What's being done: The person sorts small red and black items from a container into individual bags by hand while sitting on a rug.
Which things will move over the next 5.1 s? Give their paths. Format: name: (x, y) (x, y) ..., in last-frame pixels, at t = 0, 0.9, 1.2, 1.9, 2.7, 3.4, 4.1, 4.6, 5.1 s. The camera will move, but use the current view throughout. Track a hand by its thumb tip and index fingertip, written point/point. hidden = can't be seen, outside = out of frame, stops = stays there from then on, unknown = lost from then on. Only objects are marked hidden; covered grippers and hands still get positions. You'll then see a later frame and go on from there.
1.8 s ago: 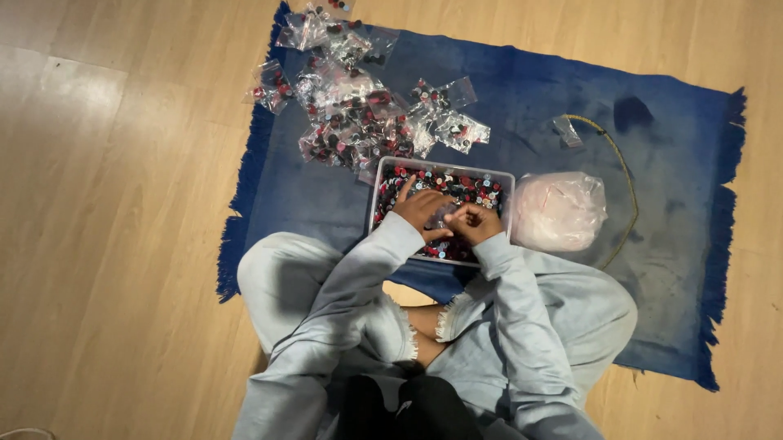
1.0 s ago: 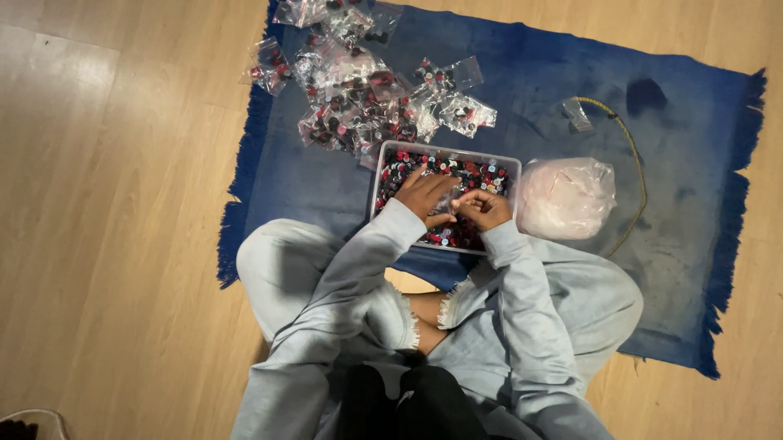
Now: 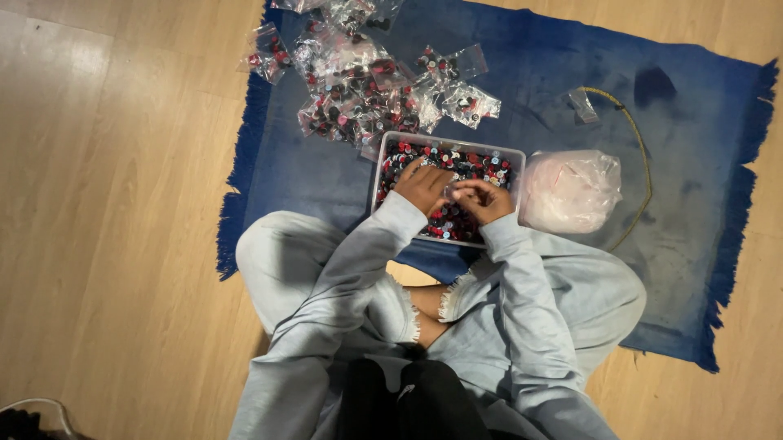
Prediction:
small clear zip bag: (450, 192) (446, 193) (434, 180) (430, 180) (423, 174) (426, 183) (426, 184) (425, 186) (432, 190)
left hand: (453, 203)/(452, 176) (445, 208)/(444, 175) (440, 195)/(436, 166) (431, 190)/(430, 165) (428, 182)/(424, 157) (432, 189)/(429, 166) (433, 193)/(430, 168) (430, 195)/(426, 170) (435, 200)/(432, 174)
right hand: (454, 197)/(457, 184) (456, 191)/(461, 188) (472, 186)/(475, 178) (455, 199)/(457, 194) (425, 210)/(433, 185) (454, 193)/(455, 190) (456, 184)/(463, 163) (444, 202)/(449, 196) (446, 188)/(446, 182)

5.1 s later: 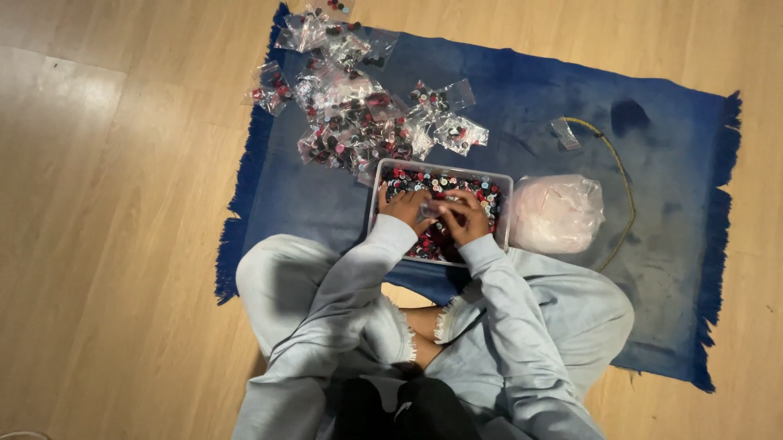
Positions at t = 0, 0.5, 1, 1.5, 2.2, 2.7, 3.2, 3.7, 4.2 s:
small clear zip bag: (427, 211) (427, 210) (427, 207) (429, 209) (415, 195) (419, 199) (430, 216) (428, 208) (426, 207)
left hand: (430, 221)/(426, 196) (430, 219)/(427, 196) (428, 219)/(425, 196) (430, 220)/(427, 196) (425, 200)/(417, 181) (426, 204)/(419, 185) (438, 225)/(435, 199) (434, 214)/(429, 190) (431, 215)/(426, 192)
right hand: (439, 209)/(439, 204) (432, 228)/(436, 211) (447, 230)/(448, 221) (445, 206)/(444, 189) (415, 251)/(414, 239) (441, 223)/(452, 220) (439, 207)/(445, 205) (441, 247)/(468, 233) (440, 213)/(443, 204)

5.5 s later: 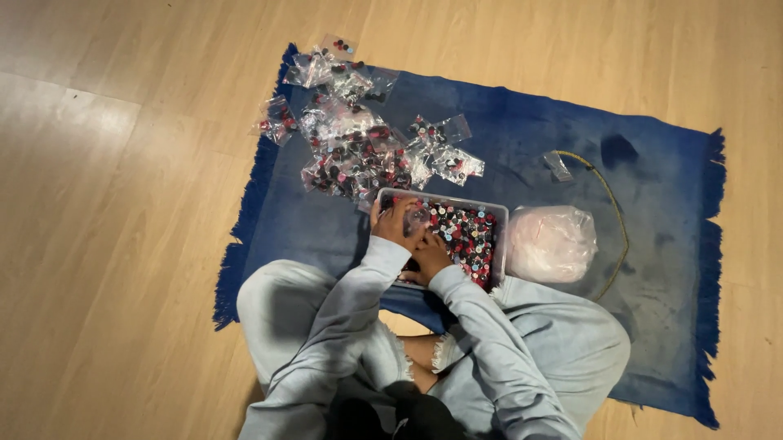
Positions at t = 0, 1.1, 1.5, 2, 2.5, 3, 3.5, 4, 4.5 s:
small clear zip bag: (415, 219) (428, 232) (420, 219) (415, 217) (418, 219) (428, 234) (423, 226) stops
left hand: (425, 227)/(415, 200) (436, 243)/(428, 211) (428, 231)/(417, 197) (426, 226)/(410, 191) (427, 228)/(411, 193) (432, 248)/(427, 206) (430, 237)/(417, 198) stops
right hand: (400, 275)/(405, 248) (454, 226)/(447, 204) (439, 228)/(441, 204) (410, 278)/(409, 265) (436, 246)/(442, 243) (436, 232)/(436, 219) (444, 252)/(457, 237) (420, 255)/(423, 252) (445, 226)/(449, 227)

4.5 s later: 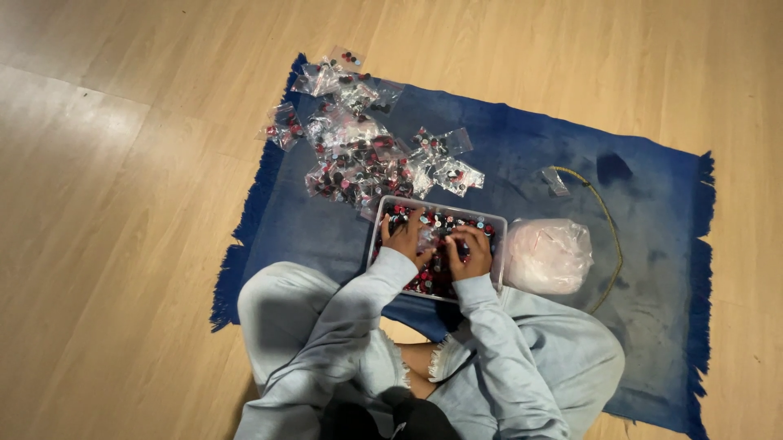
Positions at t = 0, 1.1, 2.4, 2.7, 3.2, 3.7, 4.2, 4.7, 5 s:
small clear zip bag: (427, 238) (420, 230) (426, 240) (417, 223) (419, 223) (419, 224) (427, 233) (420, 226) (420, 225)
left hand: (431, 250)/(422, 209) (423, 243)/(412, 204) (431, 253)/(427, 210) (429, 229)/(415, 202) (430, 229)/(419, 208) (431, 231)/(420, 210) (434, 243)/(428, 218) (433, 234)/(417, 203) (432, 229)/(415, 202)
right hand: (447, 237)/(450, 238) (425, 252)/(431, 246) (437, 238)/(440, 233) (409, 258)/(415, 240) (436, 281)/(436, 273) (434, 262)/(436, 259) (448, 235)/(450, 229) (443, 230)/(442, 217) (399, 270)/(412, 238)

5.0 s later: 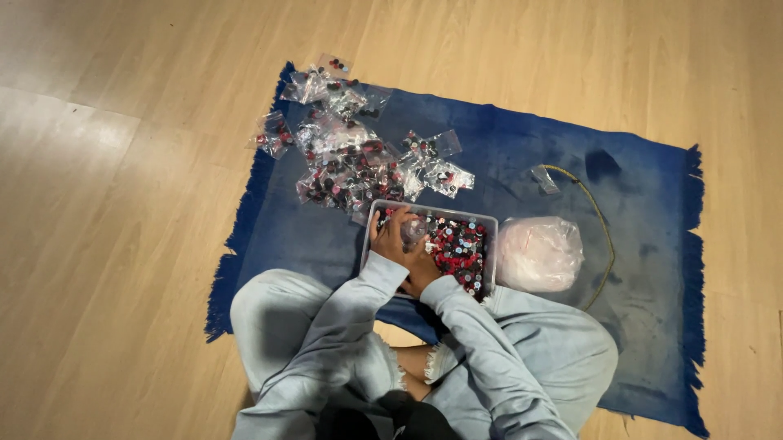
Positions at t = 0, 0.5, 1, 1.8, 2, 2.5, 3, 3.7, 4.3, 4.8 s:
small clear zip bag: (414, 231) (413, 231) (415, 237) (418, 239) (418, 238) (419, 238) (420, 241) (418, 238) (418, 240) (425, 247)
left hand: (426, 235)/(407, 208) (426, 237)/(409, 210) (422, 245)/(407, 210) (425, 247)/(413, 211) (425, 248)/(413, 211) (424, 248)/(413, 211) (426, 254)/(418, 212) (426, 245)/(412, 209) (426, 249)/(413, 211) (431, 262)/(425, 218)
right hand: (396, 276)/(408, 243) (424, 285)/(428, 276) (439, 242)/(436, 237) (429, 260)/(439, 242) (412, 276)/(414, 261) (428, 252)/(430, 253) (441, 243)/(444, 220) (425, 280)/(426, 273) (435, 245)/(443, 248) (442, 244)/(440, 228)

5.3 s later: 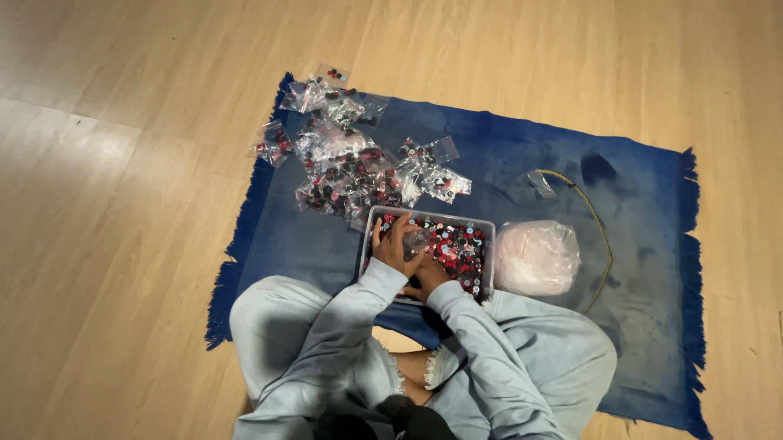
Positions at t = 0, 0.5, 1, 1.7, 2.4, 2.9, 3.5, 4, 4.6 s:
left hand: (425, 249)/(409, 214) (424, 248)/(410, 214) (425, 260)/(416, 218) stops
right hand: (402, 286)/(406, 264) (427, 265)/(433, 262) (437, 250)/(431, 224) (417, 277)/(424, 274) (430, 244)/(431, 235) (390, 285)/(403, 256) (430, 275)/(434, 269) (448, 243)/(447, 216) (430, 245)/(440, 225)

